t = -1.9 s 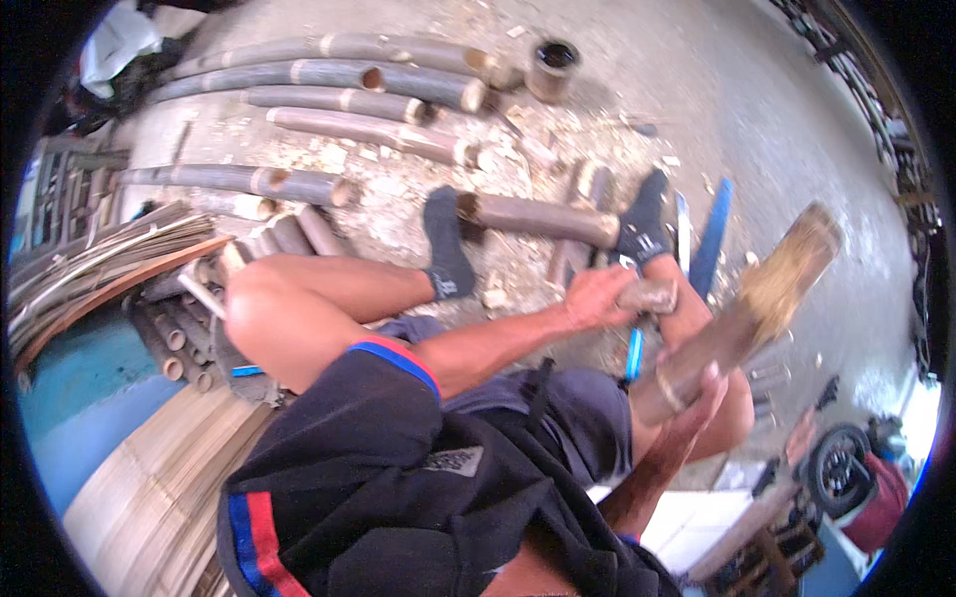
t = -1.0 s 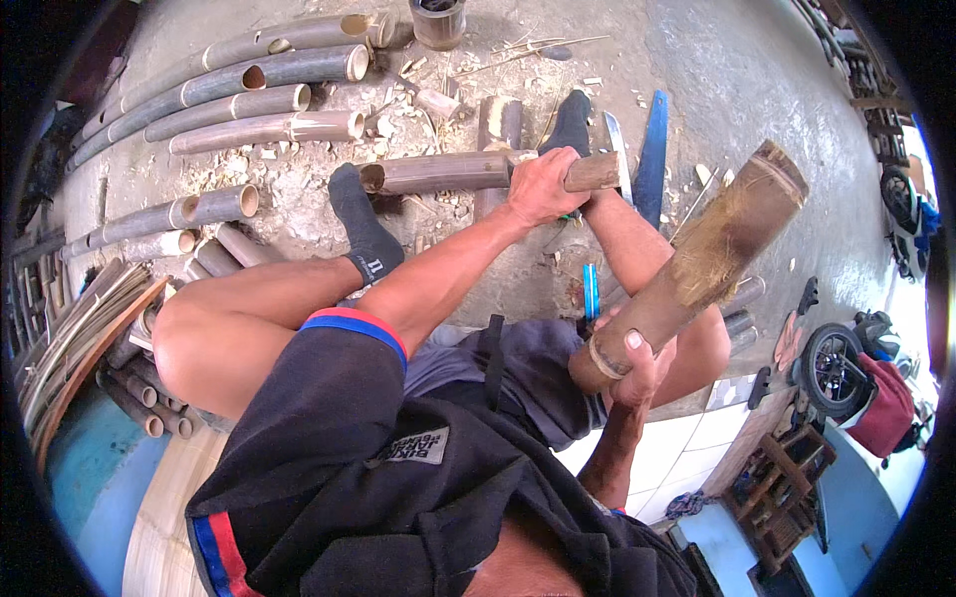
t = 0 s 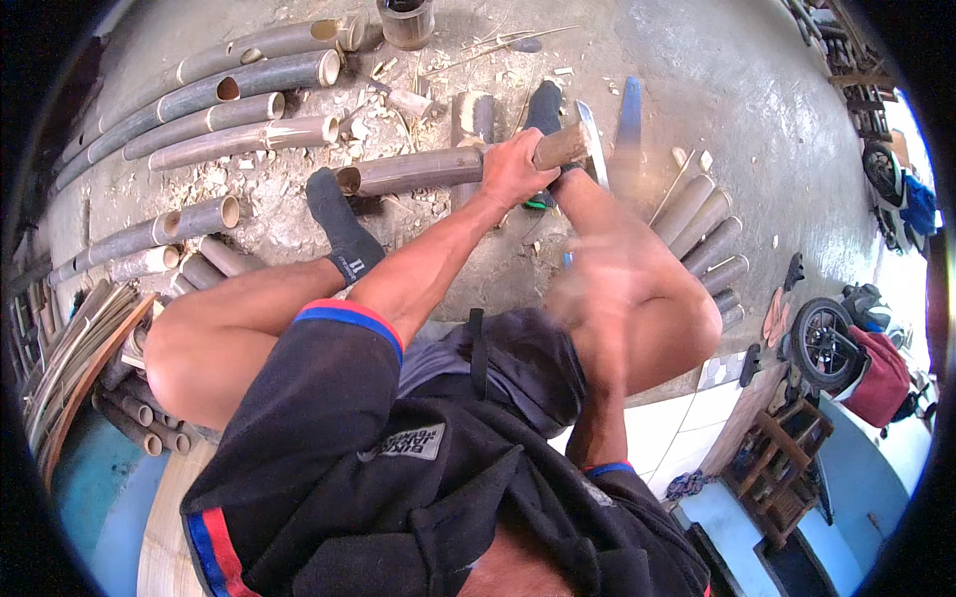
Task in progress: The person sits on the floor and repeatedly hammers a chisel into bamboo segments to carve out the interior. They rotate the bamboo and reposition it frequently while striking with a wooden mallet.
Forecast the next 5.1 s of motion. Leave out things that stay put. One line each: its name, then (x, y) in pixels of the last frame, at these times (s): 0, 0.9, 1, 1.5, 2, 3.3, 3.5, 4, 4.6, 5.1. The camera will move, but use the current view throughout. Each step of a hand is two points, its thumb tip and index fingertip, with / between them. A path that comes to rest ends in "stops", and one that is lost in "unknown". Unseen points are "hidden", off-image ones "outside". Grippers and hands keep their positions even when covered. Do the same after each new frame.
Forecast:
bamboo mallet with frayed middle: (609, 224) (576, 217) (599, 219) (752, 287) (705, 263) (633, 181) (634, 155) (561, 191) (535, 197) (501, 175)
wooden-handled chisel: (538, 154) (529, 157) (527, 156) (543, 165) (539, 162) outside (376, 74) (372, 154) (377, 160) (378, 164)
left hand: (555, 162)/(539, 141) (547, 173)/(531, 156) (542, 169)/(526, 152) (559, 175)/(545, 159) (558, 174)/(542, 158) outside (403, 66)/(402, 69) (378, 134)/(380, 140) (386, 140)/(390, 146) (392, 148)/(397, 157)
right hand: (679, 255)/(677, 244) (695, 256)/(683, 234) (598, 253)/(600, 227) (741, 276)/(724, 256) (653, 273)/(648, 261) (598, 230)/(618, 207) (575, 232)/(620, 198) (529, 265)/(562, 223) (511, 273)/(547, 227) (491, 259)/(537, 190)

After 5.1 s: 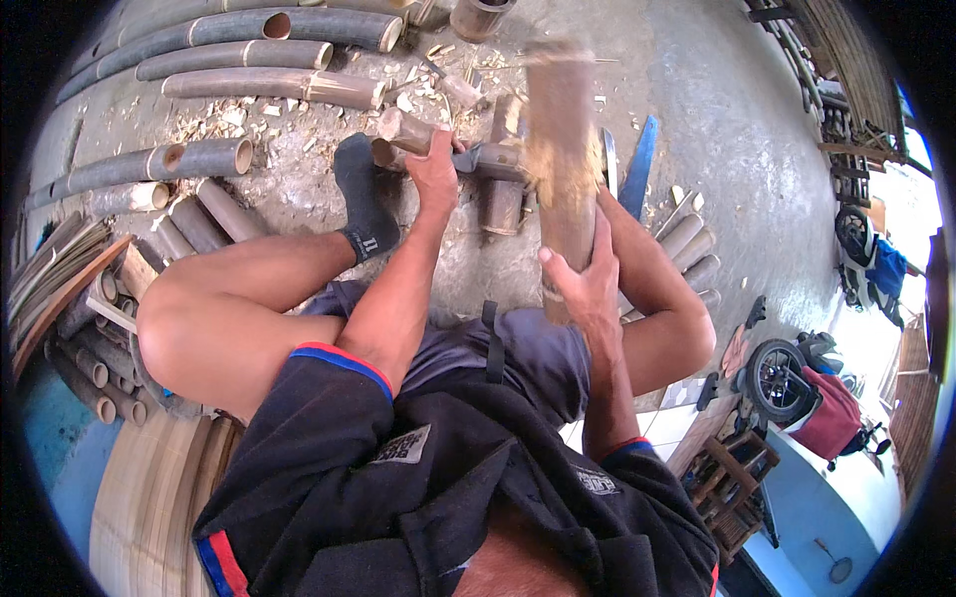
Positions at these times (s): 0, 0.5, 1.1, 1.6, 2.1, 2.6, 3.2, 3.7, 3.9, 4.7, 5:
bamboo mallet with frayed middle: (565, 179) (414, 120) (416, 93) (416, 135) (438, 122) (443, 123) (468, 104) (696, 197) (744, 237) (675, 222) (731, 239)
wooden-handled chisel: (427, 140) (435, 147) (445, 154) (452, 154) (459, 155) (466, 155) (457, 147) (536, 151) (616, 194) outside (570, 42)
left hand: (446, 128)/(448, 138) (447, 130)/(445, 137) (462, 126)/(462, 136) (456, 119)/(459, 126) (470, 135)/(471, 135) (467, 140)/(462, 133) (472, 145)/(470, 137) (570, 175)/(563, 165) (639, 209)/(631, 186) outside (599, 62)/(579, 37)
right hand: (543, 252)/(589, 199) (489, 160)/(470, 78) (496, 131)/(460, 54) (505, 153)/(462, 83) (514, 148)/(491, 84) (513, 159)/(471, 93) (548, 169)/(541, 96) (657, 253)/(680, 228) (670, 290)/(707, 272) (630, 262)/(643, 245) (668, 271)/(691, 259)

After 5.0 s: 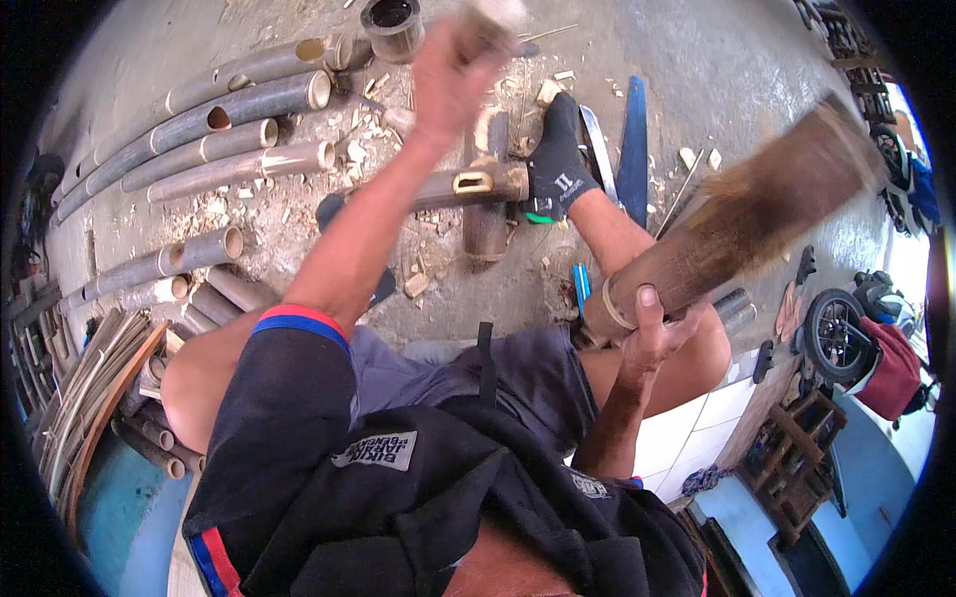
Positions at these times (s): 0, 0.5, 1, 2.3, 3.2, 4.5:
bamboo mallet with frayed middle: (732, 227) (675, 266) (678, 258) (774, 302) (591, 260) (339, 134)
wooden-handled chisel: (475, 42) (559, 201) (549, 193) (540, 187) (526, 193) (403, 176)
left hand: (514, 53)/(486, 31) (578, 215)/(569, 187) (570, 211)/(556, 184) (556, 203)/(545, 183) (543, 201)/(533, 182) (416, 159)/(413, 156)
right hand: (650, 287)/(687, 258) (584, 339)/(622, 299) (591, 331)/(632, 290) (737, 312)/(720, 292) (572, 295)/(591, 265) (450, 179)/(379, 99)

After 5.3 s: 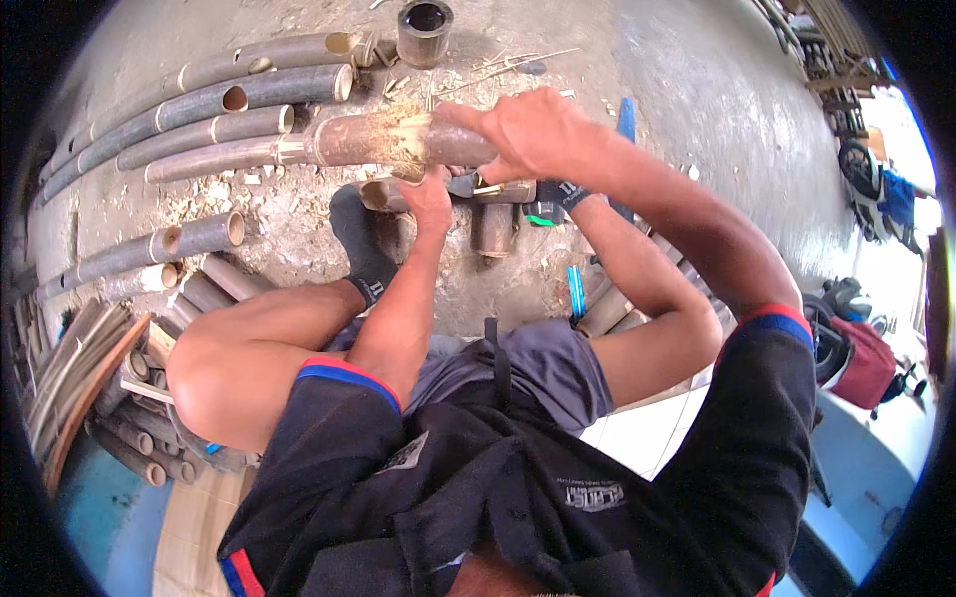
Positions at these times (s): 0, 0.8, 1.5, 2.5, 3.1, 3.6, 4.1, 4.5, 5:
bamboo mallet with frayed middle: (423, 140) (416, 155) (404, 157) (696, 260) (672, 259) (533, 195) (514, 170) (665, 241) (636, 233)
wooden-handled chisel: (433, 176) (432, 192) (430, 198) (545, 198) (543, 206) (417, 171) (491, 180) (547, 190) (541, 190)
left hand: (441, 155)/(441, 158) (437, 159)/(436, 164) (428, 168)/(430, 166) (568, 218)/(557, 190) (561, 218)/(555, 196) (427, 155)/(428, 147) (524, 189)/(520, 181) (567, 202)/(558, 179) (561, 199)/(550, 181)
right hand: (488, 172)/(438, 110) (482, 188)/(441, 111) (465, 197)/(428, 124) (619, 295)/(674, 275) (612, 289)/(641, 265) (530, 271)/(570, 196) (527, 263)/(575, 188) (623, 300)/(659, 265) (600, 281)/(642, 255)

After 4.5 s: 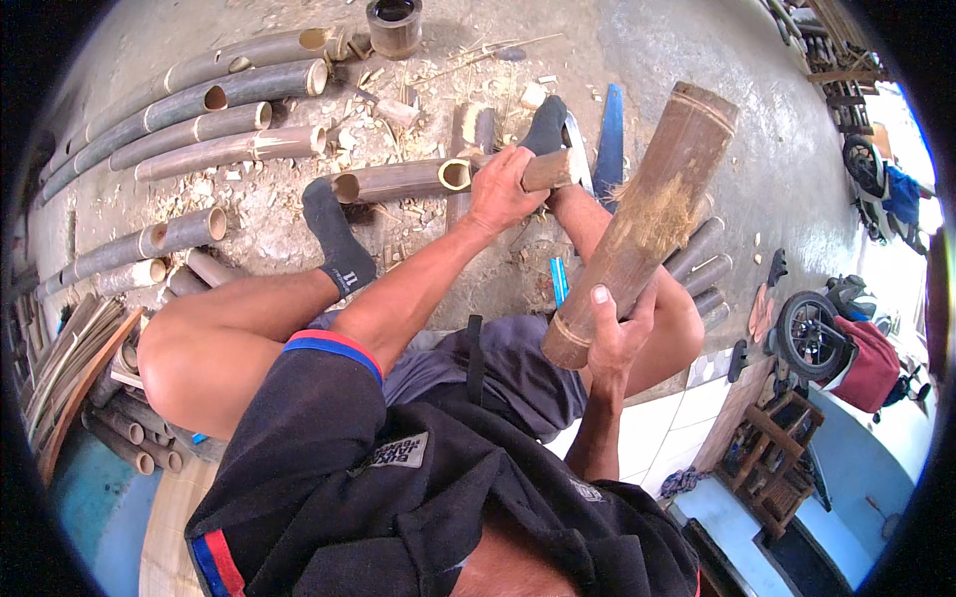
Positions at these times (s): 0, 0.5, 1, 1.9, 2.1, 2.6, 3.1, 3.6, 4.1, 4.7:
bamboo mallet with frayed middle: (645, 224) (616, 220) (577, 223) (640, 158) (644, 160) (630, 157) stops
wooden-handled chisel: (523, 175) (518, 175) (512, 180) (379, 103) (412, 126) (542, 212) (418, 41) (479, 94) (463, 236) (497, 223)
left hand: (545, 187)/(534, 163) (540, 184)/(526, 165) (535, 188)/(522, 173) (413, 89)/(380, 82) (455, 120)/(411, 105) (539, 242)/(558, 177) (430, 207)/(420, 165) (432, 203)/(424, 163) (445, 208)/(436, 162) (485, 193)/(445, 170)
right hand: (597, 289)/(640, 251) (576, 269)/(625, 241) (565, 266)/(605, 238) (641, 163)/(651, 156) (642, 176)/(669, 169) (587, 198)/(563, 187) (402, 25)/(406, 31) (462, 81)/(466, 74) (447, 228)/(457, 220) (476, 227)/(481, 221)

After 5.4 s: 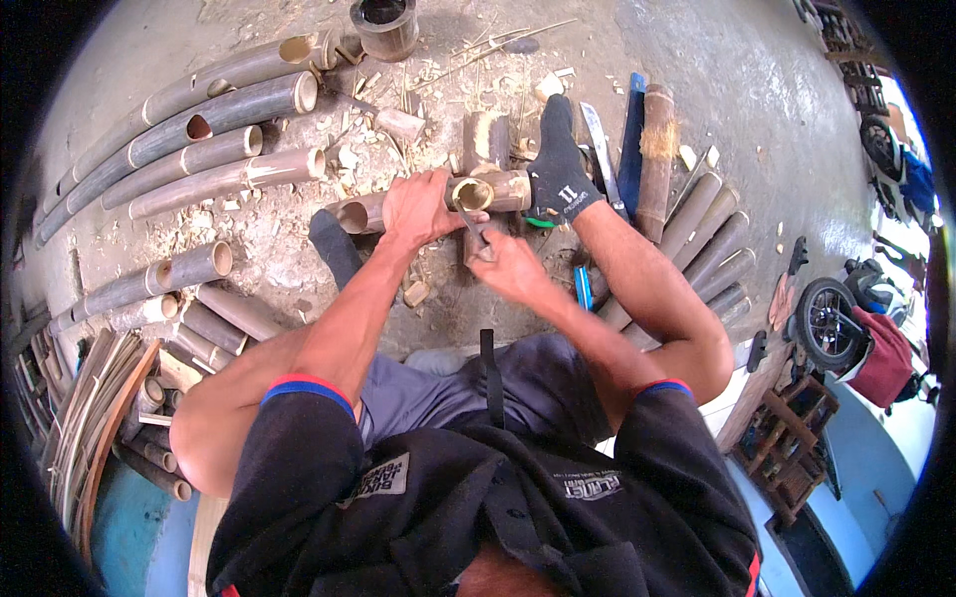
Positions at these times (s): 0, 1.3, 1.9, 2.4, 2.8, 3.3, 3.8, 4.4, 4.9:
wooden-handled chisel: (487, 251) (498, 251) (513, 234) (425, 208) (516, 236) (416, 130) (519, 122) (479, 120) (517, 128)
left hand: (476, 218)/(447, 184) (495, 214)/(453, 181) (459, 221)/(434, 187) (435, 196)/(426, 187) (520, 150)/(511, 135) (387, 127)/(432, 117) (501, 104)/(518, 156) (463, 107)/(474, 155) (515, 107)/(499, 134)
right hand: (476, 261)/(483, 250) (477, 246)/(483, 241) (494, 252)/(505, 241) (431, 163)/(426, 174) (487, 227)/(497, 209) (371, 123)/(377, 103) (503, 85)/(515, 79) (459, 84)/(466, 75) (518, 83)/(526, 78)

